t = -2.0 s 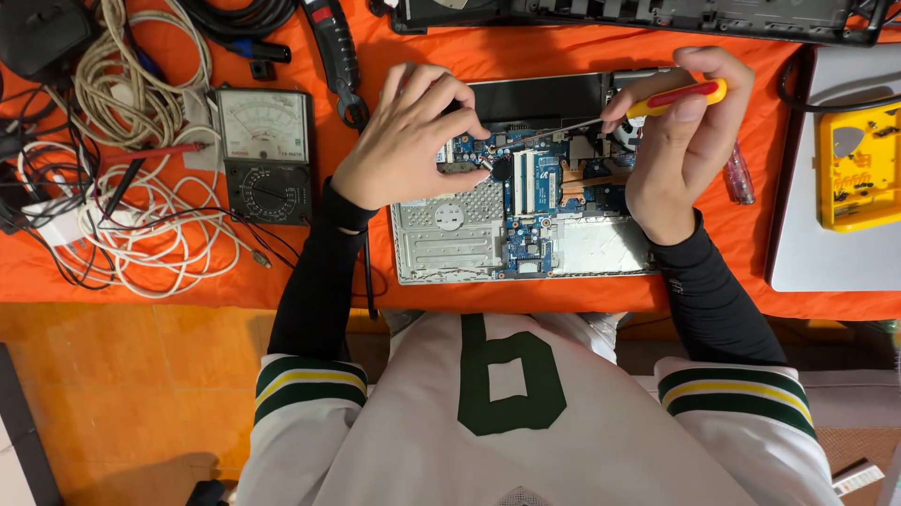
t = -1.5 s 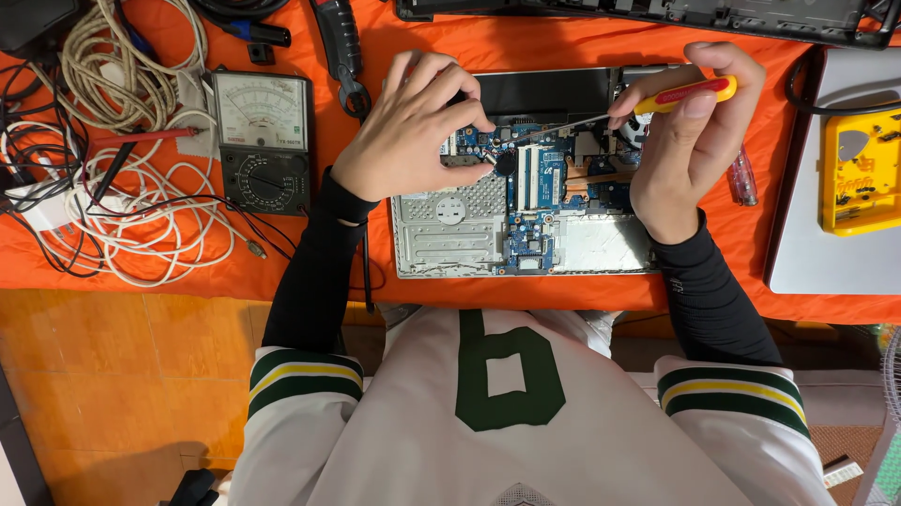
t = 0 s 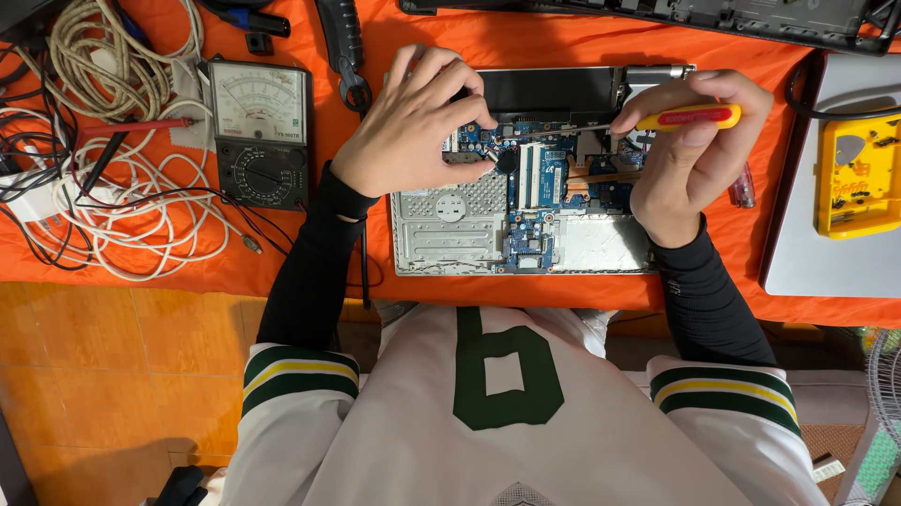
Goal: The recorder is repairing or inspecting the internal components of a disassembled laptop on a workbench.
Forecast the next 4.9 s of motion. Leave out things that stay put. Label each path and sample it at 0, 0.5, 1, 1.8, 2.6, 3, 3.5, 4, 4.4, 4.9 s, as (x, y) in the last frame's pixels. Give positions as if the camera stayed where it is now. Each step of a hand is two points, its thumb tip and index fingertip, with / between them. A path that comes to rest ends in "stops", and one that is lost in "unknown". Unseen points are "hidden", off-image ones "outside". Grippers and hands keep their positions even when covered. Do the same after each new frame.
yellow and red screwdriver: (676, 119) (666, 136) (665, 154) (690, 111) (678, 108) (678, 112) (663, 137) (656, 165) stops
right hand: (697, 127)/(698, 87) (685, 148)/(684, 104) (680, 172)/(685, 126) (699, 131)/(713, 98) (684, 120)/(691, 98) (681, 122)/(690, 98) (666, 157)/(674, 119) (655, 186)/(657, 147) (657, 189)/(657, 149) (660, 185)/(665, 144)

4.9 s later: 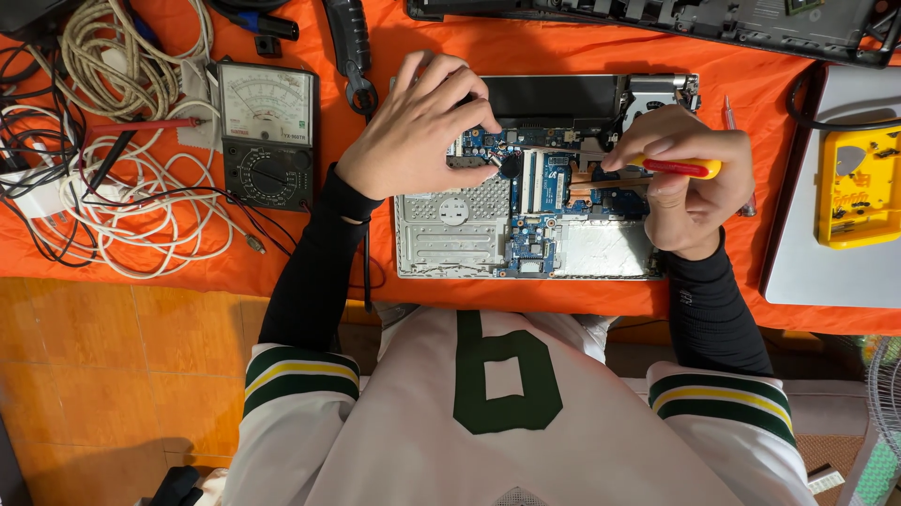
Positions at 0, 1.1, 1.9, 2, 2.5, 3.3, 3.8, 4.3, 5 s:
yellow and red screwdriver: (664, 164) (692, 138) outside outside outside outside outside outside outside
left hand: (492, 172)/(481, 132) (492, 174)/(483, 132) (482, 161)/(477, 117) (481, 161)/(476, 115) (487, 144)/(488, 98) (478, 149)/(474, 102) (483, 146)/(478, 96) (482, 145)/(479, 93) (483, 143)/(487, 93)
right hand: (664, 186)/(669, 145) (673, 156)/(705, 124) outside outside outside outside outside outside outside

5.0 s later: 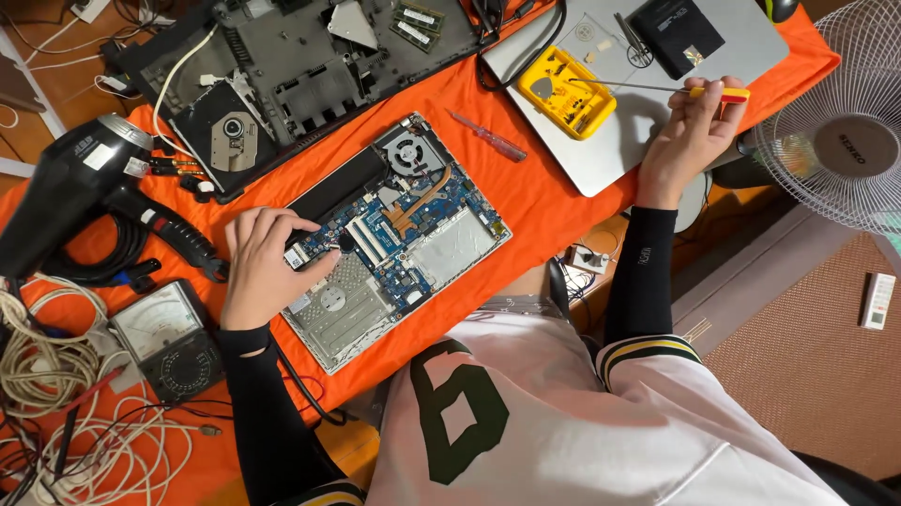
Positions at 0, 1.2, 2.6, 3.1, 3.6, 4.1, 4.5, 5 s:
yellow and red screwdriver: (711, 94) (713, 96) (712, 112) (712, 101) stops
right hand: (722, 90)/(721, 82) (721, 93)/(722, 86) (721, 104)/(721, 104) (722, 96)/(719, 93) stops

